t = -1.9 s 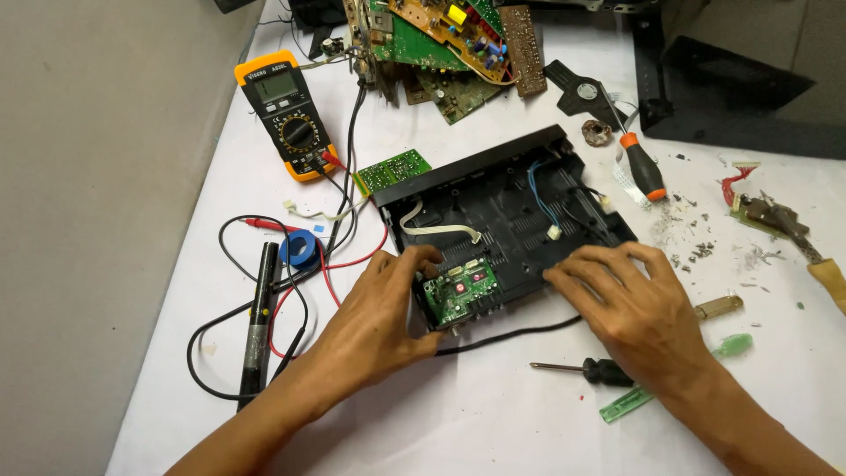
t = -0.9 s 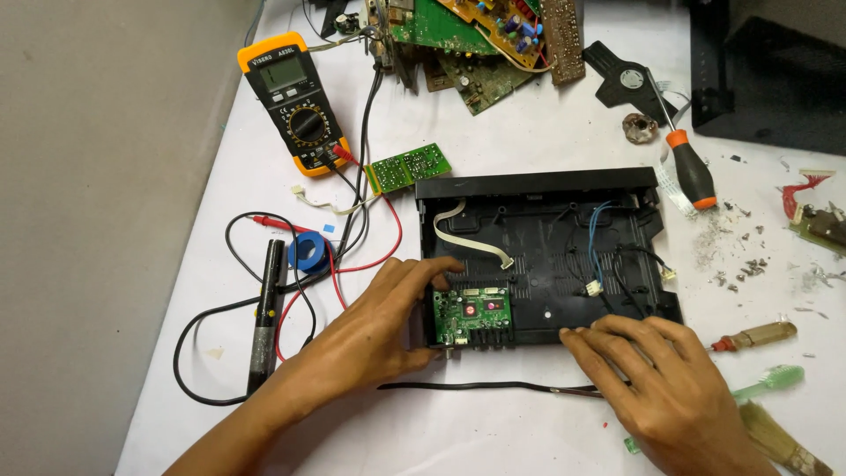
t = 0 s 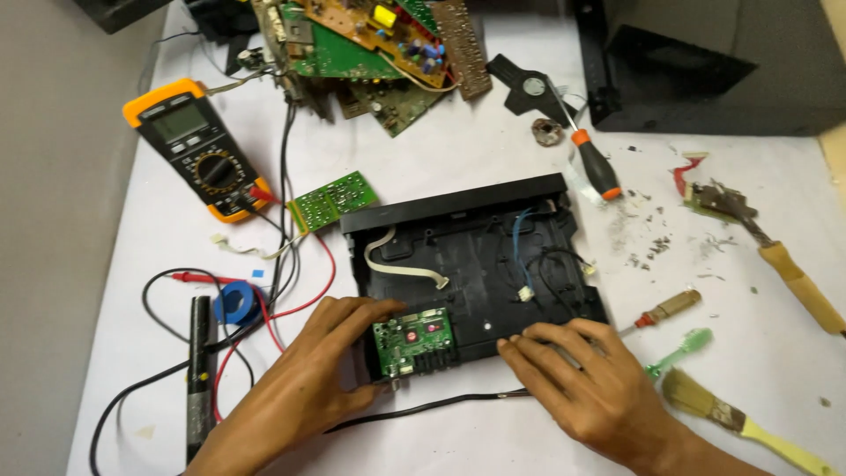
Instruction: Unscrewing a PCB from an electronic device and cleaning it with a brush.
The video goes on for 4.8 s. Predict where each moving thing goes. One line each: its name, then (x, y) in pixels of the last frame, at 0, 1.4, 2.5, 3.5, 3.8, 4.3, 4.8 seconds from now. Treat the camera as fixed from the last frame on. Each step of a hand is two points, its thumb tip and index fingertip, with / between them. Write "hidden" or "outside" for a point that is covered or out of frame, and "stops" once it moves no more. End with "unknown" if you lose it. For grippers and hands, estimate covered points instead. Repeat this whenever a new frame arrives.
black-handled screwdriver: (513, 394) (513, 394) (513, 394) (554, 393) (554, 405) (552, 399) (546, 410)
small metal screw: hidden (653, 262) (497, 467) hidden hidden hidden (471, 407)
left hand: (378, 392)/(405, 308) (398, 399)/(415, 317) (491, 467)/(495, 457) (462, 426)/(479, 421) (464, 417)/(470, 412) (462, 412)/(472, 412) (465, 417)/(471, 401)
right hand: (520, 356)/(504, 345) (663, 266)/(662, 259) outside/(502, 466) (539, 402)/(564, 374) (544, 420)/(559, 393) (551, 424)/(548, 392) (545, 432)/(544, 398)

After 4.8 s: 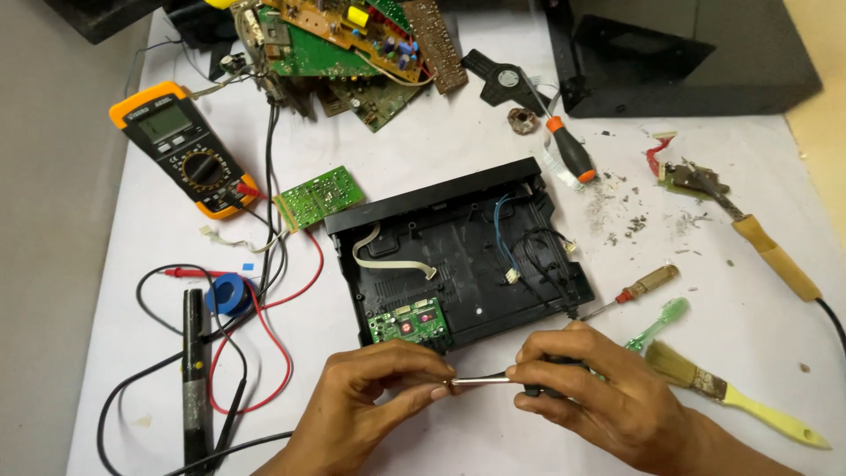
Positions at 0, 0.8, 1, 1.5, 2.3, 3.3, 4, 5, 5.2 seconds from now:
black-handled screwdriver: (520, 378) (508, 396) (494, 392) (361, 318) hidden (347, 320) hidden (343, 320) (323, 308)
left hand: (445, 392)/(451, 377) (444, 398)/(446, 374) (439, 399)/(444, 375) (363, 323)/(368, 309) (354, 318)/(355, 329) (365, 335)/(351, 292) (370, 360)/(354, 264) (344, 337)/(355, 278) (351, 341)/(361, 273)
right hand: (521, 401)/(518, 368) (534, 429)/(502, 400) (509, 417)/(500, 396) (376, 338)/(340, 297) (393, 328)/(335, 311) (346, 358)/(361, 277) (366, 313)/(329, 310) (328, 374)/(388, 305) (368, 365)/(339, 333)

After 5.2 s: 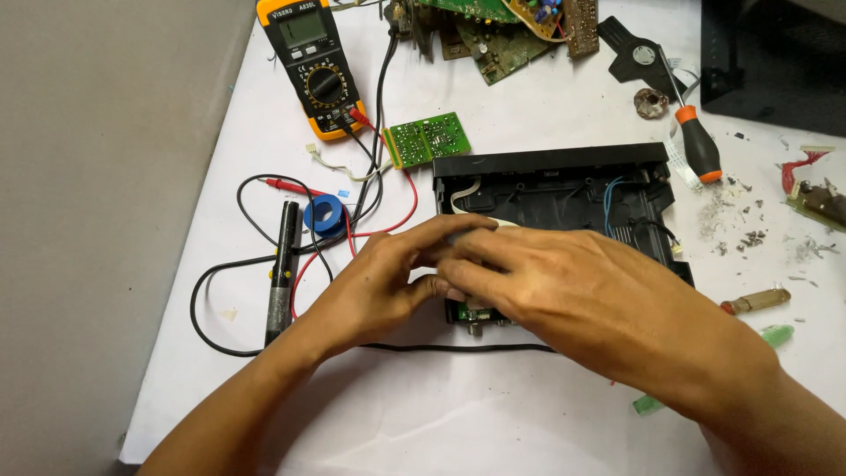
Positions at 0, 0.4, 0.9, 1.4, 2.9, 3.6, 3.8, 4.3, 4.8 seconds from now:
black-handled screwdriver: (452, 246) hidden hidden hidden (792, 243) outside outside outside outside
orange and black screwdriver: (694, 130) (694, 130) (694, 130) (694, 130) (694, 130) (694, 130) (705, 174) (677, 176) (658, 156)
left hand: (457, 286)/(484, 222) (476, 292)/(474, 229) (467, 280)/(474, 240) (461, 261)/(444, 266) (511, 281)/(520, 269) (720, 202)/(740, 210) (722, 140)/(736, 151) (691, 160)/(697, 161) (663, 125)/(678, 134)
right hand: (478, 313)/(456, 274) (456, 288)/(479, 271) (499, 274)/(472, 262) (496, 284)/(469, 282) outside/(845, 191) outside outside outside outside

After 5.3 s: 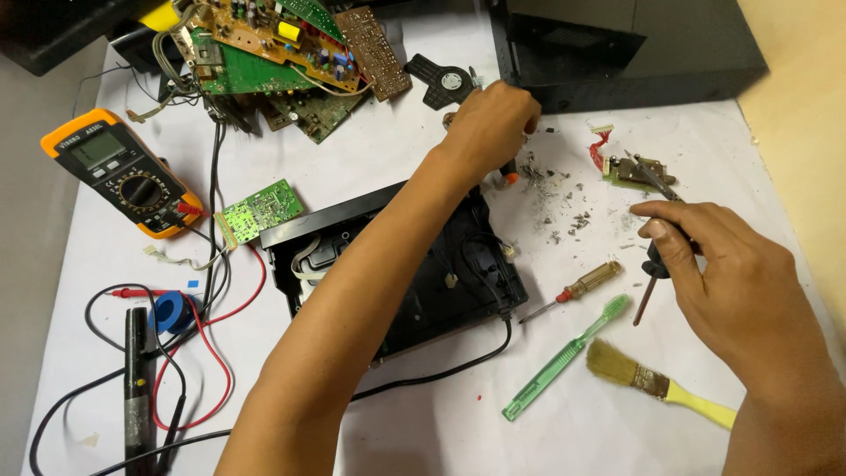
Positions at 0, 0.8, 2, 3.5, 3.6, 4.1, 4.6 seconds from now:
orange and black screwdriver: (508, 167) (493, 173) (497, 161) (488, 138) stops
left hand: (495, 127)/(527, 131) (555, 156)/(551, 155) (490, 126)/(513, 131) (555, 198)/(567, 205) (557, 205)/(574, 207) (563, 214)/(576, 218) (564, 204)/(568, 213)

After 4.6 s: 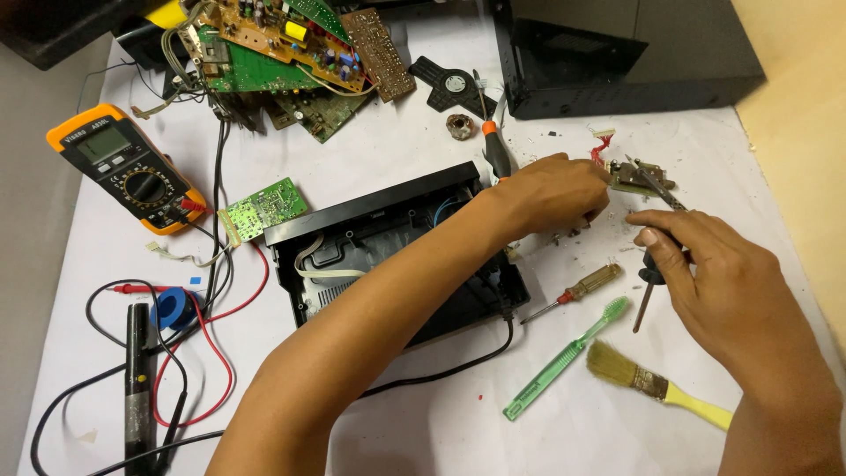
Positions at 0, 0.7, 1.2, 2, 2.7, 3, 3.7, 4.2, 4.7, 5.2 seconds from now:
black-handled screwdriver: (653, 275) (641, 246) (547, 284) (399, 330) (314, 337) (276, 327) hidden hidden (290, 327) (266, 329)
small metal screw: hidden (442, 235) (357, 321) (334, 334) hidden hidden hidden hidden hidden hidden
left hand: (567, 207)/(571, 216) (440, 245)/(452, 228) (350, 319)/(354, 315) (325, 343)/(331, 327) (320, 347)/(317, 337) (298, 340)/(303, 309) (291, 331)/(288, 329) (268, 342)/(282, 319) (263, 348)/(266, 297) (273, 361)/(271, 295)
right hand: (651, 240)/(637, 219) (652, 247)/(658, 214) (551, 296)/(560, 266) (403, 351)/(408, 310) (310, 359)/(305, 324) (282, 349)/(277, 326) (303, 332)/(271, 327) (264, 362)/(272, 319) (255, 377)/(325, 307) (252, 372)/(289, 310)

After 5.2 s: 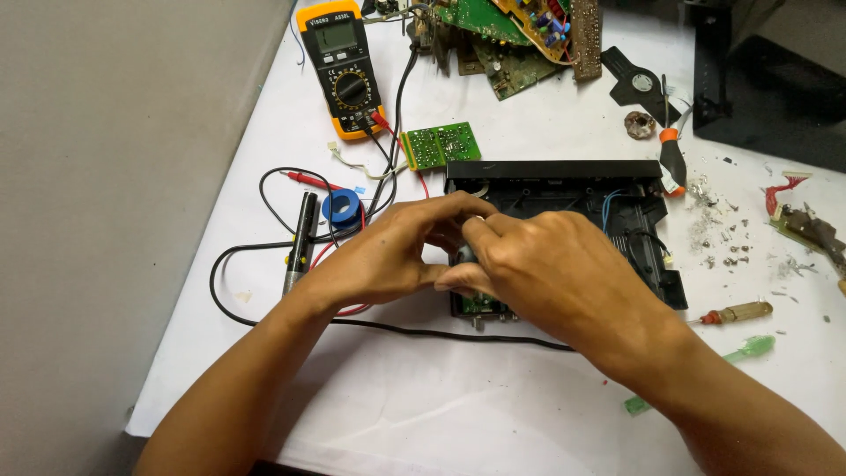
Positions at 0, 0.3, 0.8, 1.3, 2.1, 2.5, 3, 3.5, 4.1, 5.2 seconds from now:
black-handled screwdriver: (467, 254) (464, 227) (464, 242) (478, 250) (477, 250) (480, 255) (469, 259) (459, 263) (472, 261) (626, 335)
left hand: (482, 284)/(498, 223) (459, 264)/(496, 209) (459, 256)/(490, 198) (480, 295)/(505, 220) (495, 273)/(502, 217) (444, 322)/(458, 255) (449, 315)/(457, 273) (449, 311)/(449, 271) (448, 316)/(451, 274) (477, 332)/(498, 256)
right hand: (444, 289)/(492, 244) (478, 294)/(463, 256) (486, 286)/(500, 243) (456, 269)/(515, 245) (454, 276)/(511, 253) (485, 278)/(496, 246) (460, 271)/(460, 236) (455, 291)/(477, 259) (458, 275)/(491, 247) (610, 345)/(627, 321)

